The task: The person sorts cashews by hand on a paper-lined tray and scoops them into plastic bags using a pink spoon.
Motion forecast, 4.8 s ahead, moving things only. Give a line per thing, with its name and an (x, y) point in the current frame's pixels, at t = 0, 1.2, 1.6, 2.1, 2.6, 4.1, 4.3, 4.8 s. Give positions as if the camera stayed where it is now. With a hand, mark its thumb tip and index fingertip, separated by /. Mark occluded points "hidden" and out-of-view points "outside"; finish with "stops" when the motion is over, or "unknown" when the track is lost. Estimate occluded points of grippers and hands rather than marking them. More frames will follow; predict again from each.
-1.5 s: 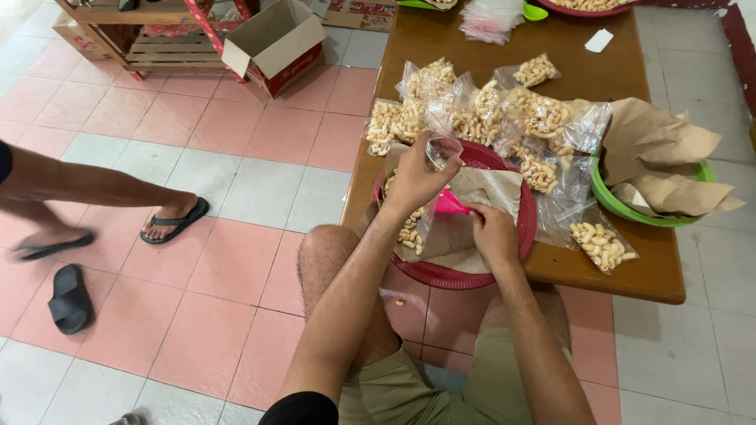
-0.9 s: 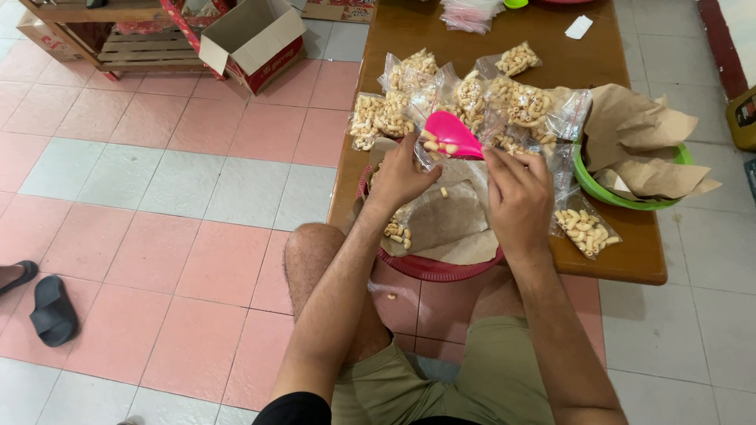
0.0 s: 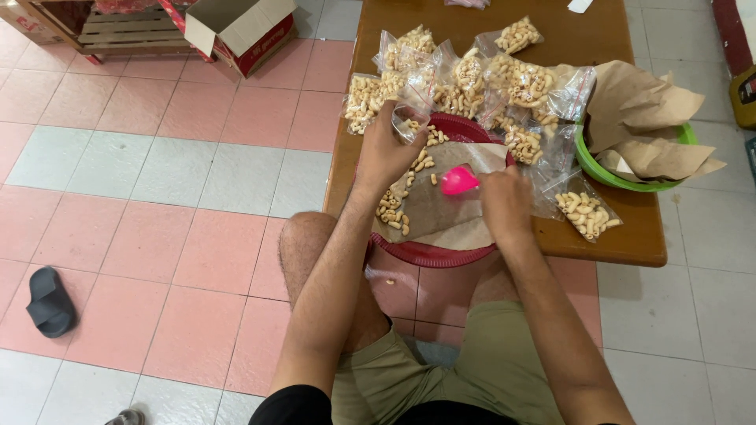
pink plastic spoon: (461, 181) (475, 122) (414, 224) (448, 160) (453, 121) (451, 210) stops
clear zip bag of cashews: (408, 130) (414, 137) (402, 137) (395, 152) (417, 153) (423, 155) (440, 153) (436, 160)
left hand: (430, 136)/(411, 116) (437, 148)/(417, 128) (423, 151)/(406, 126) (414, 167)/(394, 143) (435, 172)/(418, 147) (451, 178)/(426, 105) (429, 175)/(424, 106) (430, 161)/(422, 157)
right hand: (486, 192)/(477, 191) (511, 156)/(502, 141) (442, 218)/(436, 216) (482, 179)/(473, 167) (497, 148)/(487, 132) (391, 210)/(441, 137) (426, 178)/(448, 141) (429, 177)/(432, 169)

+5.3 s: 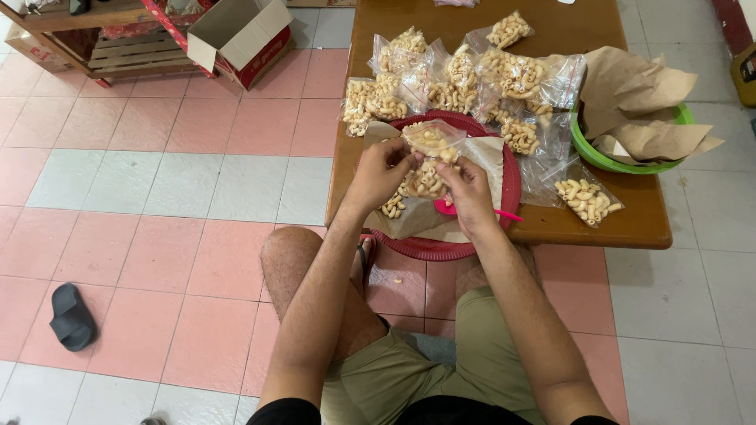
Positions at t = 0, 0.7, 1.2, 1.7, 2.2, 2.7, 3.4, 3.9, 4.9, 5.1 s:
clear zip bag of cashews: (431, 157) (432, 187) (427, 180) (424, 171) (487, 177) (484, 243) (527, 125) stops
clear zip bag of cashews: (587, 198) (587, 198) (587, 198) (587, 198) (587, 198) (587, 198) (587, 198) (580, 197) (527, 127) (466, 83)
left hand: (424, 154)/(418, 158) (421, 162)/(419, 170) (417, 146)/(409, 146) (422, 156)/(425, 152) (381, 175)/(385, 172) (387, 208)/(388, 194) (260, 271)/(253, 273) (264, 271)/(256, 274) (277, 215)/(280, 213) (277, 217)/(279, 216)
right hand: (434, 158)/(437, 165) (443, 155)/(437, 170) (442, 165)/(439, 166) (430, 155)/(432, 156) (468, 173)/(471, 173) (502, 235)/(492, 225) (565, 131)/(587, 111) (573, 209)/(597, 191) (547, 128)/(549, 120) (474, 113)/(482, 77)

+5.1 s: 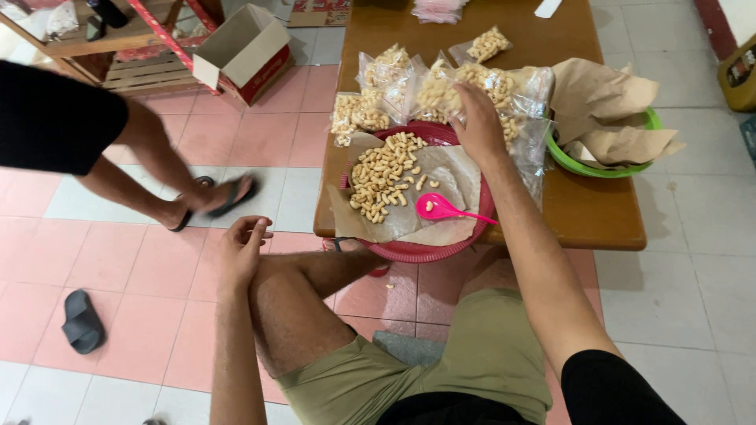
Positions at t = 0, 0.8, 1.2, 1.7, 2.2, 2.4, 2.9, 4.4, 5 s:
clear zip bag of cashews: (438, 93) (431, 122) (428, 92) (404, 88) stops
clear plastic zip bag: hidden hidden hidden hidden (519, 177) (522, 180) (456, 168) (425, 197) (435, 192)
left hand: (264, 220)/(267, 220) (272, 201)/(277, 203) (311, 178)/(307, 183) (336, 148)/(331, 154) (376, 139)/(369, 142) (381, 139)/(374, 143) (412, 155)/(419, 143) (431, 193)/(422, 192) (437, 233)/(449, 154)
right hand: (449, 121)/(453, 88) (434, 141)/(445, 106) (437, 106)/(442, 96) (449, 136)/(449, 130) (520, 196)/(519, 186) (528, 197)/(526, 194) (479, 191)/(478, 185) (438, 192)/(431, 185) (451, 193)/(446, 191)

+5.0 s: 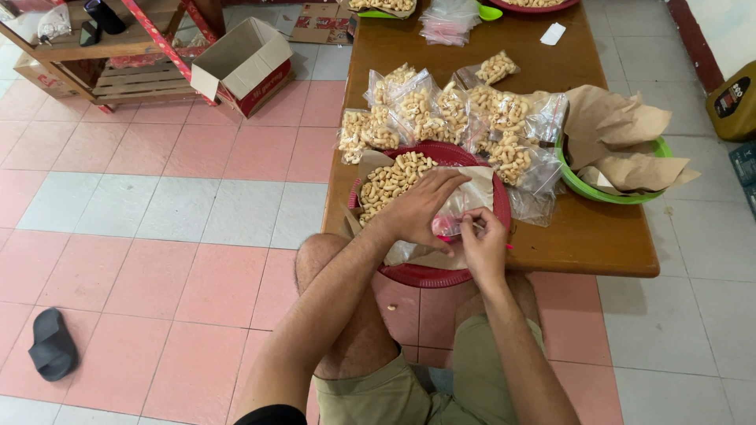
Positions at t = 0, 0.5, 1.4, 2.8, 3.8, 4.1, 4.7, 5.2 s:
pink plastic spoon: (448, 228) (448, 228) (459, 221) (459, 157) (434, 157) (462, 177) (429, 180) (430, 143)
clear plastic zip bag: (452, 217) (455, 213) (399, 175) (403, 163) (403, 171) (401, 164) (385, 174) (404, 170)
left hand: (455, 260)/(469, 178) (457, 242)/(469, 185) (413, 194)/(397, 153) (418, 179)/(395, 149) (418, 186)/(395, 161) (418, 176)/(394, 151) (395, 195)/(377, 167) (423, 184)/(399, 159)
right hand: (467, 218)/(462, 216) (470, 214)/(464, 214) (480, 232)/(478, 227) (492, 178)/(483, 163) (466, 175)/(456, 157) (480, 192)/(478, 184) (455, 193)/(447, 182) (461, 160)/(452, 144)

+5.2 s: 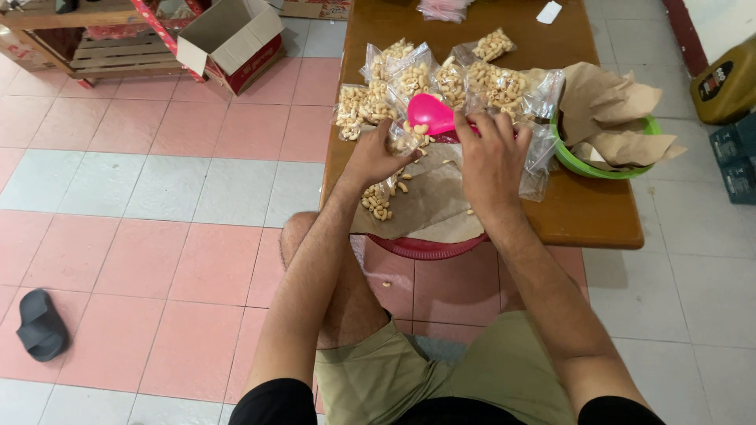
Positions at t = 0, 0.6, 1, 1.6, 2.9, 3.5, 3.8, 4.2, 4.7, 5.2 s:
pink plastic spoon: (432, 114) (447, 176) (401, 184) (423, 121) (412, 160) (439, 122) (416, 213) (408, 161) (416, 107) (407, 207)
clear plastic zip bag: (404, 144) (379, 126) (373, 137) (384, 146) (379, 143) (394, 139) (391, 132) (384, 139) (389, 142) (388, 134)
left hand: (424, 157)/(400, 133) (392, 115)/(393, 114) (402, 140)/(380, 128) (406, 162)/(374, 141) (401, 153)/(371, 138) (420, 147)/(394, 135) (416, 136)/(391, 131) (405, 148)/(382, 137) (411, 149)/(385, 137) (410, 141)/(387, 130)
right hand: (463, 132)/(455, 115) (473, 175)/(468, 175) (423, 182)/(417, 185) (455, 124)/(444, 117) (440, 155)/(433, 151) (463, 125)/(457, 122) (440, 202)/(433, 205) (434, 161)/(427, 158) (451, 108)/(442, 98) (428, 195)/(423, 195)

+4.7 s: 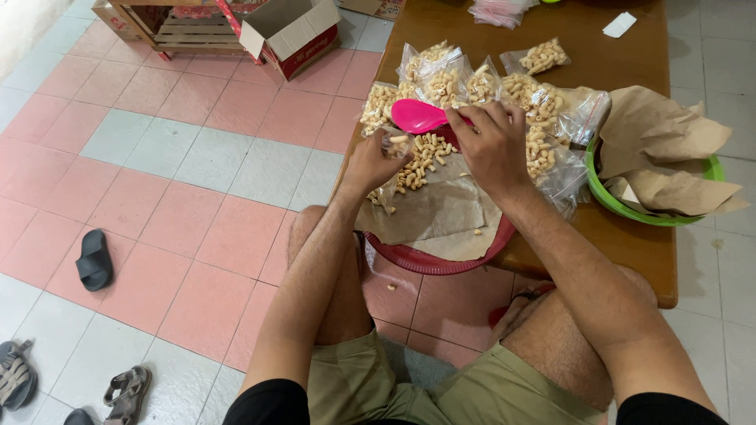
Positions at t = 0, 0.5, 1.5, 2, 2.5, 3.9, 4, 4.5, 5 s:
pink plastic spoon: (419, 116) (409, 216) (420, 117) (430, 190) (434, 133) (430, 122) (418, 119) (448, 198) (430, 165)
right hand: (457, 121)/(447, 110) (432, 207)/(429, 206) (455, 125)/(448, 115) (455, 183)/(452, 184) (466, 139)/(458, 134) (462, 127)/(458, 119) (457, 125)/(450, 114) (473, 188)/(468, 188) (452, 170)/(448, 166)

